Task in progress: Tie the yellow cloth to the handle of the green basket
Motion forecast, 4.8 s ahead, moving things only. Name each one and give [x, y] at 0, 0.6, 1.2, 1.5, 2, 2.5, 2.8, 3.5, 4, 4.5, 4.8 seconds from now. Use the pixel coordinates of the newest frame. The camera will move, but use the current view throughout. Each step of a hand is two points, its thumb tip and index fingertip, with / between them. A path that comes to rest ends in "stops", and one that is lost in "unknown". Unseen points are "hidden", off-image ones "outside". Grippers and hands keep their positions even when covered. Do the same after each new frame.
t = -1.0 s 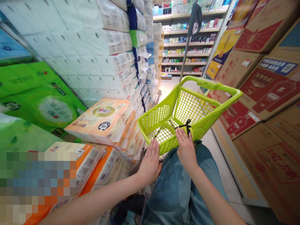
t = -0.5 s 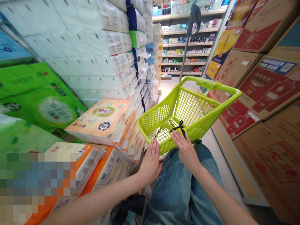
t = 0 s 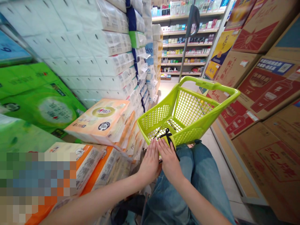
yellow cloth with black ribbon: [168, 141] [181, 133] [187, 128] [176, 135] [178, 133] [168, 141] [176, 133] [169, 137] [179, 133] [187, 128] [175, 134]
right hand: [167, 155]/[157, 141] [178, 147]/[169, 132] [187, 143]/[176, 129] [174, 149]/[165, 134] [183, 147]/[170, 134] [166, 155]/[157, 141] [180, 149]/[168, 135] [172, 153]/[160, 139] [176, 149]/[167, 134] [188, 142]/[176, 129] [174, 150]/[164, 136]

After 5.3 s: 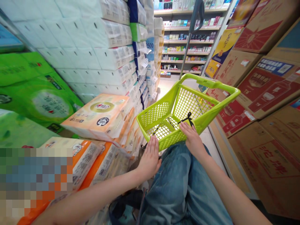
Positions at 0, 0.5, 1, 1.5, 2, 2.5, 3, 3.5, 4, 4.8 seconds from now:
yellow cloth with black ribbon: [187, 124] [167, 135] [176, 131] [190, 123] [168, 135] [173, 133] [190, 124] [171, 133] stops
left hand: [158, 157]/[159, 139] [159, 157]/[158, 139] [159, 157]/[159, 139] [158, 157]/[159, 139] [158, 157]/[158, 139] [158, 157]/[159, 139] [159, 157]/[159, 139] [158, 157]/[158, 139] [154, 153]/[159, 139] [159, 153]/[158, 139]
right hand: [188, 139]/[176, 125] [170, 152]/[157, 138] [174, 145]/[165, 132] [188, 139]/[178, 125] [172, 151]/[159, 138] [171, 148]/[162, 134] [189, 139]/[179, 124] [176, 149]/[162, 135] [169, 149]/[160, 135] [169, 148]/[160, 135]

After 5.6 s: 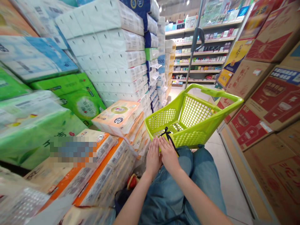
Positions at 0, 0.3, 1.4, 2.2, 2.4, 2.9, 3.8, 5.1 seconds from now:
yellow cloth with black ribbon: [166, 139] [189, 129] [167, 139] [167, 138] [183, 130] [167, 138] [182, 130] [170, 135]
right hand: [166, 150]/[158, 139] [188, 142]/[178, 130] [165, 150]/[157, 139] [163, 149]/[157, 138] [184, 143]/[174, 131] [166, 150]/[158, 138] [183, 143]/[173, 131] [172, 144]/[163, 135]

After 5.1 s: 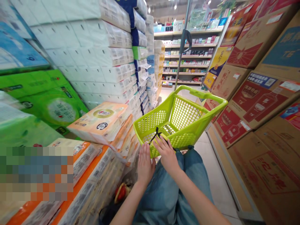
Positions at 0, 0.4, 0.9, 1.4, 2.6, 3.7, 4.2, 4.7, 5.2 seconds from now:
yellow cloth with black ribbon: [161, 139] [174, 135] [164, 138] [159, 141] [180, 131] [158, 142] [181, 131] [164, 137] [156, 143]
right hand: [162, 149]/[153, 140] [171, 145]/[165, 133] [168, 150]/[158, 139] [154, 151]/[149, 140] [181, 144]/[171, 131] [154, 152]/[149, 141] [179, 143]/[172, 130] [167, 150]/[157, 138] [154, 155]/[147, 143]

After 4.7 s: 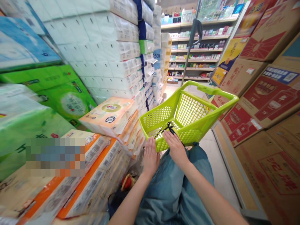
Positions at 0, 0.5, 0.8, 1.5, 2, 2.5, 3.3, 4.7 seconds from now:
yellow cloth with black ribbon: [170, 133] [162, 138] [177, 130] [163, 136] [174, 131] [181, 128] [164, 135] [164, 134]
right hand: [173, 145]/[163, 133] [159, 149]/[153, 137] [178, 143]/[169, 130] [163, 148]/[155, 137] [170, 142]/[165, 130] [181, 139]/[172, 128] [160, 145]/[153, 138] [166, 144]/[157, 135]

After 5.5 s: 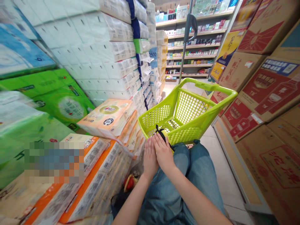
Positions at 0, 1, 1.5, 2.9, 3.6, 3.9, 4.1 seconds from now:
yellow cloth with black ribbon: [162, 136] [175, 129] [163, 135] [183, 126] [186, 124] [165, 134] [161, 136]
right hand: [156, 147]/[150, 136] [172, 141]/[166, 128] [166, 146]/[156, 137] [181, 137]/[174, 125] [187, 134]/[177, 124] [165, 145]/[158, 134] [160, 148]/[152, 139]

